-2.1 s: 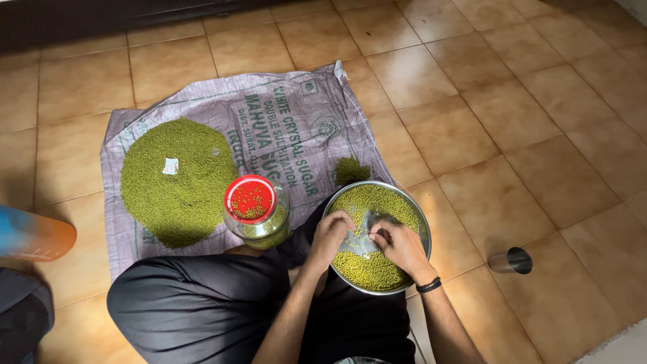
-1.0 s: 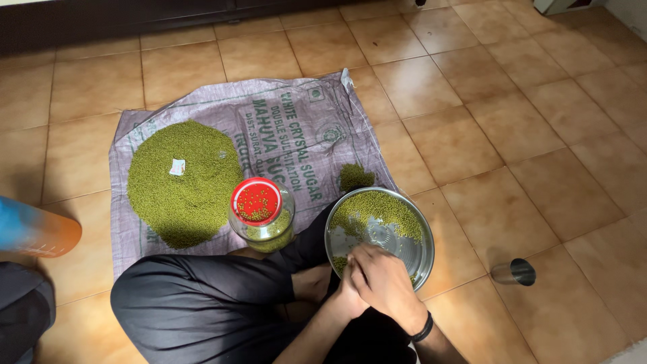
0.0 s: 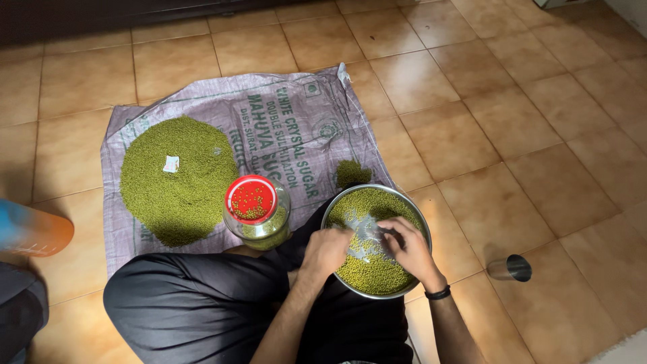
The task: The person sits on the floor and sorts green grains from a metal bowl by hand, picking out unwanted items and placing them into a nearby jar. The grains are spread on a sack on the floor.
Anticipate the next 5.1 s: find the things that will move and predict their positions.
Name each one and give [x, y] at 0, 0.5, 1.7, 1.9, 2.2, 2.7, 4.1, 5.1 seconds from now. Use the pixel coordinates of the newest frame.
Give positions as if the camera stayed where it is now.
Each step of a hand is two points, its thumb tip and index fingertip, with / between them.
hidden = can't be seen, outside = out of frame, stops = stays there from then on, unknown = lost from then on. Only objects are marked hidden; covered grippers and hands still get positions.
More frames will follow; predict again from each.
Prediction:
right hand: [388, 236]/[380, 223] [367, 232]/[365, 226] [381, 235]/[379, 232] [370, 246]/[367, 241] [365, 247]/[363, 243] [389, 243]/[383, 243] [375, 252]/[372, 247] [357, 248]/[355, 242]

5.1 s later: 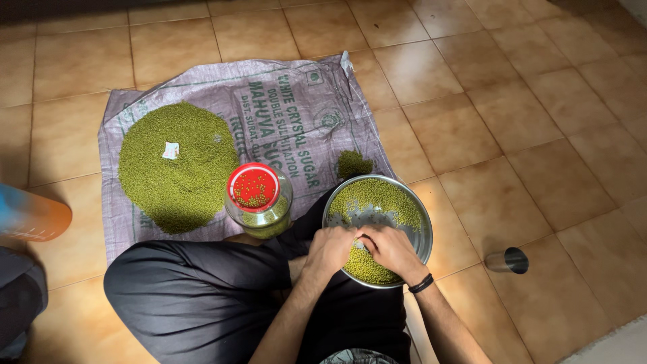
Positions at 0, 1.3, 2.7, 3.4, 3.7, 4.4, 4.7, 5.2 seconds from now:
left hand: [348, 237]/[353, 232] [335, 224]/[338, 227] [326, 266]/[346, 269] [339, 250]/[329, 261] [358, 238]/[356, 234] [363, 233]/[373, 218] [360, 236]/[363, 229] [366, 233]/[361, 230]
right hand: [359, 239]/[356, 233] [368, 239]/[372, 231] [335, 290]/[325, 272] [387, 233]/[384, 225] [380, 234]/[377, 226] [375, 236]/[375, 224] [380, 236]/[381, 226] [378, 236]/[379, 231]

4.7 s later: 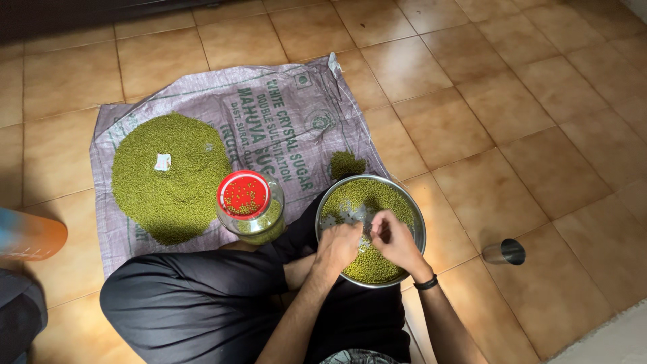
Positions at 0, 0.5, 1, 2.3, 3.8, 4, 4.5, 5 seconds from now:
left hand: [354, 237]/[357, 230] [359, 233]/[354, 231] [349, 212]/[354, 224] [364, 225]/[362, 228] [354, 250]/[348, 256] [353, 250]/[347, 255] [353, 246]/[348, 250] [343, 237]/[365, 262]
right hand: [373, 236]/[374, 225] [371, 236]/[372, 231] [389, 228]/[387, 227] [378, 235]/[375, 231] [371, 242]/[370, 238] [370, 243]/[369, 239] [373, 247]/[371, 239] [371, 252]/[368, 245]

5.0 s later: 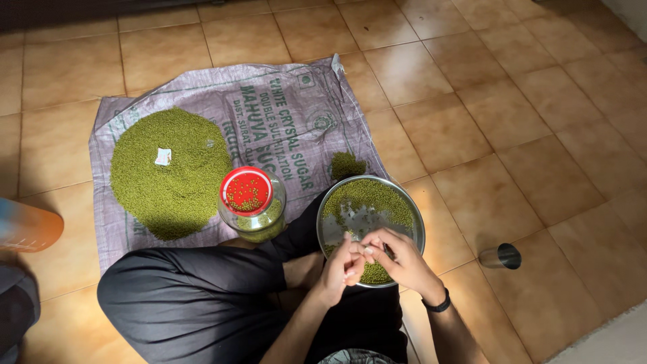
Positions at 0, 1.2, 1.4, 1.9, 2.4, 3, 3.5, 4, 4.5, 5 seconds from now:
left hand: [344, 236]/[365, 261] [318, 237]/[321, 250] stops
right hand: [371, 252]/[369, 245] [354, 231]/[345, 217] [340, 243]/[328, 228] [345, 234]/[330, 225] [356, 260]/[337, 255] [343, 265]/[326, 246] [335, 267]/[322, 241] [330, 258]/[322, 231] [358, 253]/[349, 233] [357, 261]/[348, 251]

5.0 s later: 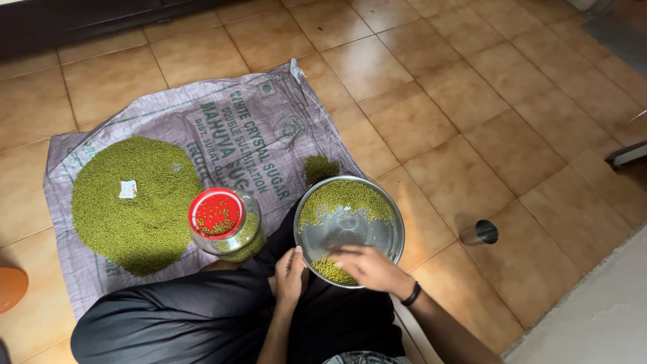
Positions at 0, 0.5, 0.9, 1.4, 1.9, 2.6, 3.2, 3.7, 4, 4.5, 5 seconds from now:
left hand: [298, 250]/[306, 259] [298, 249]/[306, 260] [298, 249]/[305, 262] [301, 246]/[294, 262] [326, 247]/[327, 249] [329, 248]/[327, 247] [302, 235]/[307, 237] [325, 248]/[328, 246] [327, 249]/[330, 245] [291, 234]/[293, 237] [288, 238]/[293, 239]
right hand: [338, 266]/[329, 257] [364, 264]/[352, 241] [341, 260]/[328, 235] [343, 244]/[341, 239] [343, 250]/[339, 238] [348, 238]/[350, 236] [341, 241]/[344, 241] [355, 232]/[355, 232] [353, 234]/[353, 234] [347, 234]/[348, 234] [328, 240]/[330, 240]

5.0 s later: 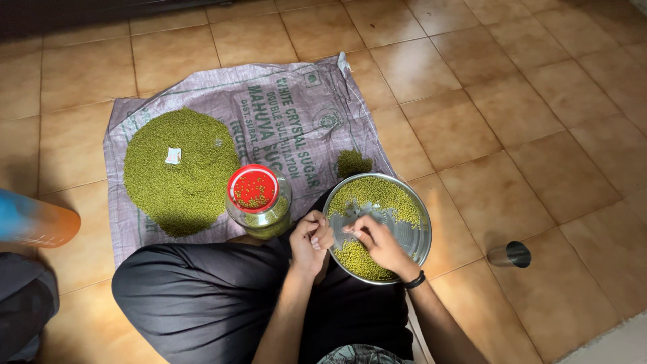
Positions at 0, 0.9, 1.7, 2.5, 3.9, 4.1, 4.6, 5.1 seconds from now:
left hand: [315, 222]/[321, 224] [296, 190]/[305, 207] [216, 168]/[243, 163] [328, 210]/[327, 188] [375, 229]/[379, 222] [373, 224]/[374, 218] [373, 229]/[374, 228] [365, 231]/[368, 224]
right hand: [354, 231]/[356, 231] [379, 224]/[379, 220] [427, 216]/[423, 210] [376, 238]/[384, 207] [399, 229]/[397, 227] [420, 222]/[418, 220] [387, 231]/[384, 224] [393, 235]/[391, 225]

